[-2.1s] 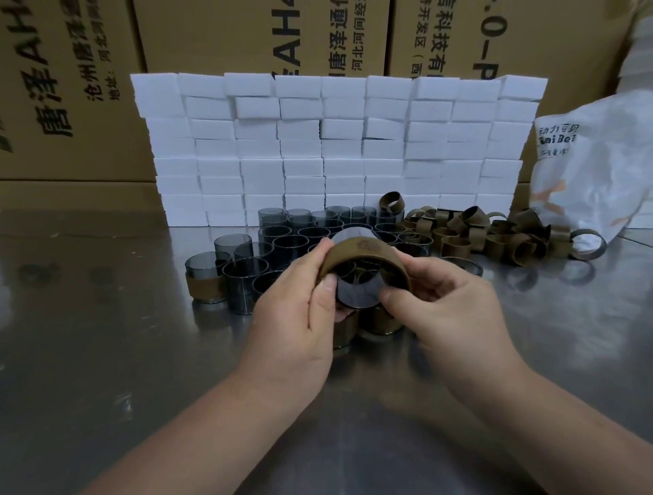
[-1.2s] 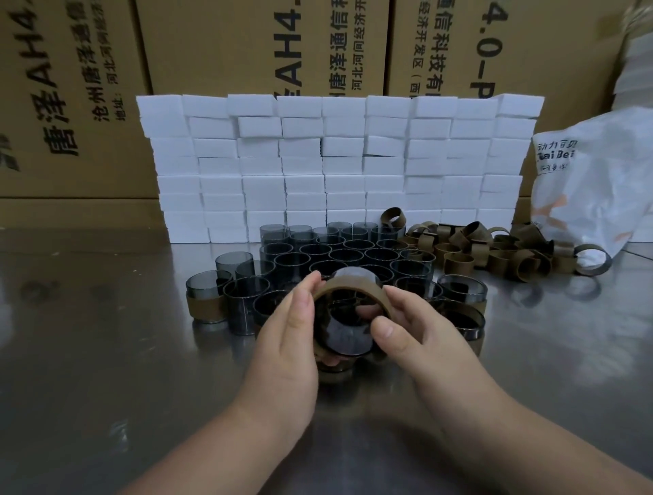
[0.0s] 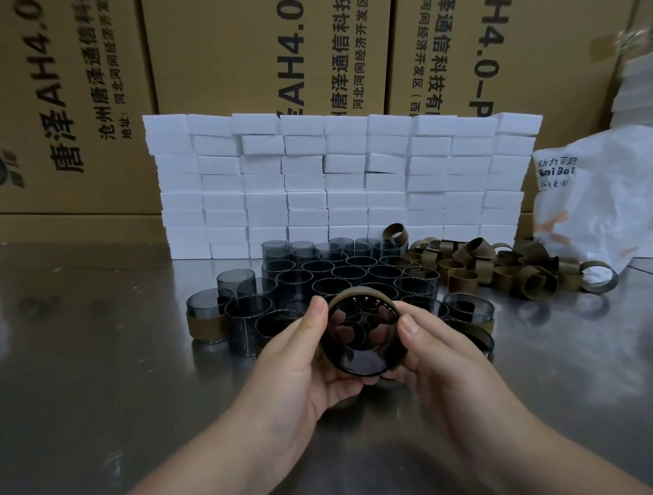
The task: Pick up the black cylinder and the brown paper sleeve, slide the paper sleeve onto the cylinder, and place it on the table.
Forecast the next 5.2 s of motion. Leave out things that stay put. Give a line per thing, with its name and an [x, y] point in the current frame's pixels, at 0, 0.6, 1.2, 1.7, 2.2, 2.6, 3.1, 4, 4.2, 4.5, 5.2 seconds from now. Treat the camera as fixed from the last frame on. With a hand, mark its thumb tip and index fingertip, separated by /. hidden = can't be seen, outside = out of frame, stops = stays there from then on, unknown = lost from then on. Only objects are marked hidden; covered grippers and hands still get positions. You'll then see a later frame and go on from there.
smoky black glass cylinder: [362, 332] [361, 337] [355, 363] [358, 388] [360, 403] [354, 411] [352, 423] hidden hidden hidden [281, 325]
brown paper sleeve: [362, 294] [362, 334] [357, 365] [362, 376] [365, 383] [358, 389] [353, 393] [365, 379] [367, 381] hidden [280, 337]
right hand: [390, 332]/[364, 304] [388, 381]/[380, 294] [369, 375]/[363, 293] [369, 376]/[353, 306] [368, 377]/[352, 313] [361, 375]/[346, 317] [364, 374]/[346, 318] [378, 345]/[388, 274] [381, 349]/[385, 274] [379, 348]/[384, 276] [354, 358]/[349, 299]

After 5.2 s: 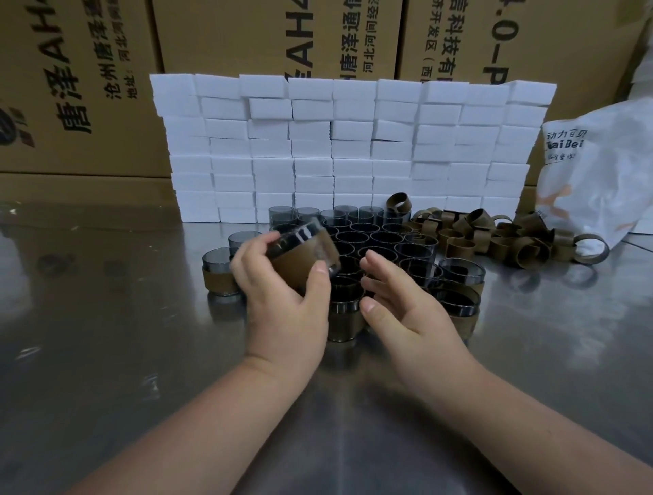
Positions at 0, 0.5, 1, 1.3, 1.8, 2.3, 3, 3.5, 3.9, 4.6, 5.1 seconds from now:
smoky black glass cylinder: [302, 255] [255, 243] [291, 248] [297, 226] [300, 261] [302, 264] stops
brown paper sleeve: [301, 264] [262, 260] [310, 255] [311, 236] [309, 274] stops
smoky black glass cylinder: [305, 247] [305, 247] [305, 247] [305, 247] [305, 247] [305, 247] [321, 239] [323, 209] [336, 217] [340, 160] [437, 269]
left hand: [316, 256]/[279, 233] [275, 251]/[265, 252] [297, 261]/[294, 259] [302, 225]/[298, 235] [305, 255]/[294, 269] [294, 235]/[295, 243] [316, 242]/[299, 263] [312, 236]/[305, 218] [321, 237]/[317, 227] [331, 181]/[292, 184] [379, 281]/[351, 235]
right hand: [355, 303]/[353, 252] [353, 303]/[339, 296] [345, 312]/[332, 318] [343, 317]/[327, 318] [337, 325]/[321, 324] [336, 326]/[321, 326] [335, 327]/[320, 328] [334, 327]/[319, 329] [335, 327]/[320, 328] [348, 308]/[340, 269] [373, 294]/[374, 241]

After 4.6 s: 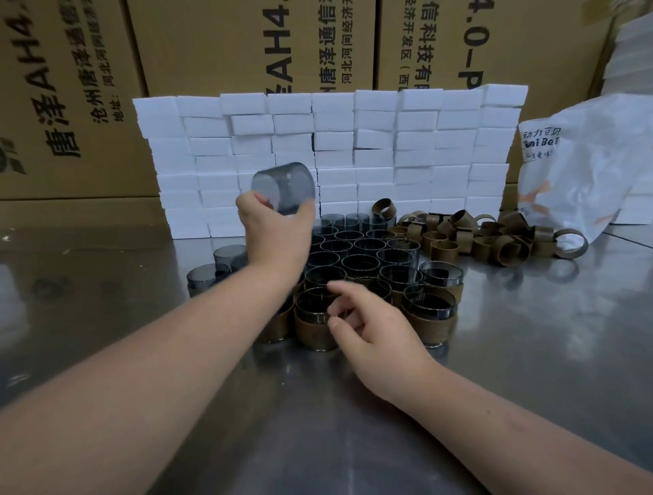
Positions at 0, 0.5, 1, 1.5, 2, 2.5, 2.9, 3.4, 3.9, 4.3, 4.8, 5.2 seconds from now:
smoky black glass cylinder: [284, 189] [348, 285] [344, 285] [351, 289] [359, 290] [361, 291] [358, 289] [358, 291] [349, 283] [337, 277] [355, 286] [365, 293]
brown paper sleeve: [444, 251] [444, 251] [444, 251] [444, 251] [444, 251] [450, 253] [439, 261] [444, 257] [443, 228] [372, 290] [387, 313] [386, 307]
left hand: [305, 196]/[268, 200] [344, 292]/[322, 248] [375, 318]/[328, 250] [383, 329]/[341, 256] [393, 339]/[355, 264] [393, 337]/[355, 263] [388, 329]/[346, 259] [392, 331]/[351, 258] [384, 318]/[329, 247] [378, 311]/[328, 240] [381, 325]/[343, 246] [386, 339]/[350, 249]
right hand: [325, 318]/[316, 281] [349, 303]/[348, 252] [399, 266]/[391, 238] [491, 268]/[494, 240] [446, 268]/[454, 236] [449, 273]/[450, 243] [454, 279]/[453, 263] [455, 280]/[441, 262] [452, 218]/[457, 215] [404, 265]/[383, 239] [400, 288]/[373, 264] [406, 296]/[380, 258]

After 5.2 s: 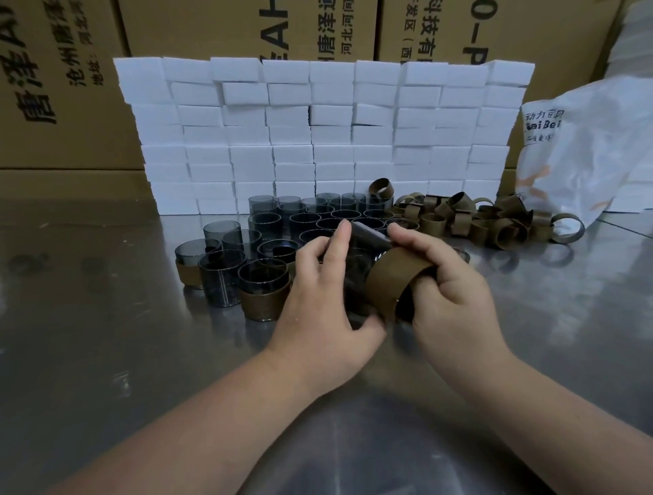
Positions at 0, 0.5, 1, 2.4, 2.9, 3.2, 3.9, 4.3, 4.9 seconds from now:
smoky black glass cylinder: [373, 265] [374, 262] [362, 254] [354, 258] [354, 262] [354, 266] [352, 279] [348, 279] [343, 294]
brown paper sleeve: [398, 280] [387, 273] [362, 259] [361, 254] [355, 251] [356, 254] [348, 283] [347, 293] [343, 308]
left hand: [390, 317]/[355, 220] [378, 293]/[358, 215] [340, 272]/[335, 213] [346, 251]/[321, 220] [348, 251]/[328, 220] [347, 256]/[332, 233] [306, 251]/[344, 232] [304, 238]/[347, 237] [262, 229]/[327, 259]
right hand: [411, 272]/[387, 230] [392, 281]/[390, 216] [363, 300]/[379, 218] [382, 290]/[374, 239] [384, 289]/[377, 257] [377, 291]/[385, 252] [370, 314]/[347, 245] [356, 321]/[354, 249] [341, 328]/[335, 264]

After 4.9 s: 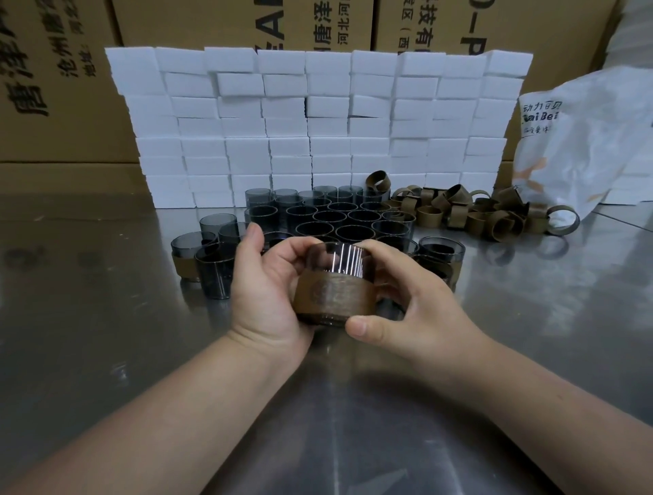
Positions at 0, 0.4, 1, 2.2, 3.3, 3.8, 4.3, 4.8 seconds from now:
smoky black glass cylinder: [338, 284] [338, 292] [364, 315] [364, 340] [339, 296] [335, 295] [359, 311] [365, 306]
brown paper sleeve: [336, 295] [337, 304] [364, 327] [364, 344] [334, 288] [332, 288] [359, 318] [364, 323]
left hand: [257, 220]/[322, 250] [274, 223]/[319, 273] [316, 241]/[361, 300] [343, 249]/[344, 325] [300, 239]/[337, 269] [288, 233]/[329, 273] [344, 266]/[341, 303] [352, 275]/[356, 294]
right hand: [336, 317]/[330, 255] [339, 328]/[332, 265] [399, 250]/[379, 303] [378, 260]/[384, 327] [312, 335]/[326, 240] [312, 329]/[321, 238] [335, 337]/[345, 308] [376, 292]/[370, 299]

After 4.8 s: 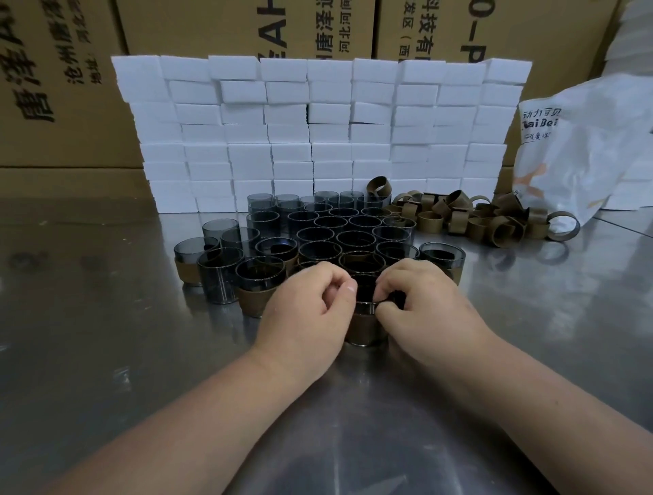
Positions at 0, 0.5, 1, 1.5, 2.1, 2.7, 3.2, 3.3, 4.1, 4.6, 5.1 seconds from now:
smoky black glass cylinder: [365, 311] [386, 300] [386, 300] [386, 300] [386, 300] [386, 300] [386, 300] [386, 300] hidden hidden hidden
brown paper sleeve: [364, 329] [386, 315] [386, 315] [386, 315] [386, 315] [386, 315] [386, 315] [386, 315] hidden hidden hidden
smoky black glass cylinder: [393, 238] [393, 238] [393, 238] [393, 238] [393, 238] [389, 235] [392, 174] [387, 145] [327, 247] [360, 279] [352, 267]
brown paper sleeve: [500, 232] [500, 232] [500, 232] [484, 227] [490, 227] [462, 209] [419, 182] [409, 175] [352, 314] [397, 284] [388, 258]
left hand: [352, 281]/[356, 300] [360, 292]/[366, 268] [379, 321]/[365, 346] [380, 319]/[366, 345] [384, 318]/[368, 335] [377, 314]/[358, 339] [385, 321]/[377, 339] [386, 323]/[382, 334] [363, 277]/[325, 220] [392, 310]/[371, 262] [385, 300]/[347, 243]
right hand: [376, 298]/[370, 304] [429, 253]/[414, 241] [504, 255]/[490, 250] [481, 238]/[504, 207] [497, 236]/[522, 225] [410, 239]/[389, 239] [405, 173]/[410, 171] [405, 153]/[408, 158] [363, 269]/[346, 281] [393, 271]/[388, 247] [426, 235]/[401, 231]

